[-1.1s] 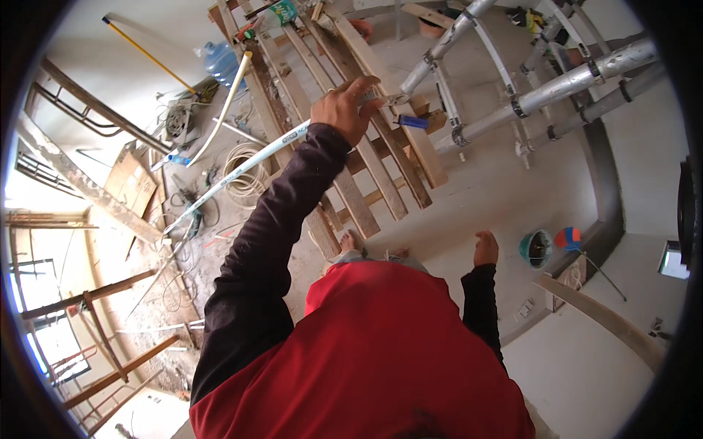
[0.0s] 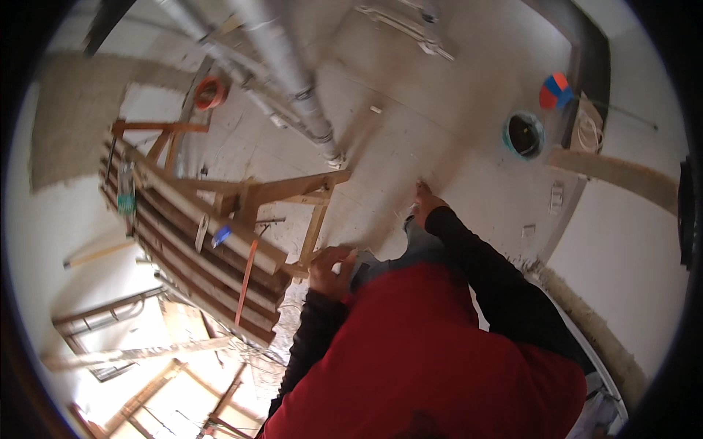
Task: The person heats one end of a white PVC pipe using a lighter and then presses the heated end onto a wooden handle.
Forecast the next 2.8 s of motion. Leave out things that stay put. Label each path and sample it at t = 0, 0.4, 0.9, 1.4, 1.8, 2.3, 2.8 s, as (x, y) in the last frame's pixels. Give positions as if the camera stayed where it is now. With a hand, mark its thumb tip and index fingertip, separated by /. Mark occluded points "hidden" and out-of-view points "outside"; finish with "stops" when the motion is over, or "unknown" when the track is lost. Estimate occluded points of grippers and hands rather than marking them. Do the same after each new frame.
short white PVC pipe piece: (376, 109) (376, 109) (367, 101) (415, 110) (540, 153) (582, 54) outside
left hand: (348, 255)/(345, 251) (378, 152)/(371, 156) (370, 104)/(362, 109) (448, 167)/(448, 163) (511, 149)/(520, 165) (568, 46)/(565, 63) outside
right hand: (412, 209)/(414, 202) (428, 248)/(437, 233) (426, 225)/(432, 222) (460, 154)/(461, 151) (534, 160)/(532, 150) (583, 64)/(578, 65) outside

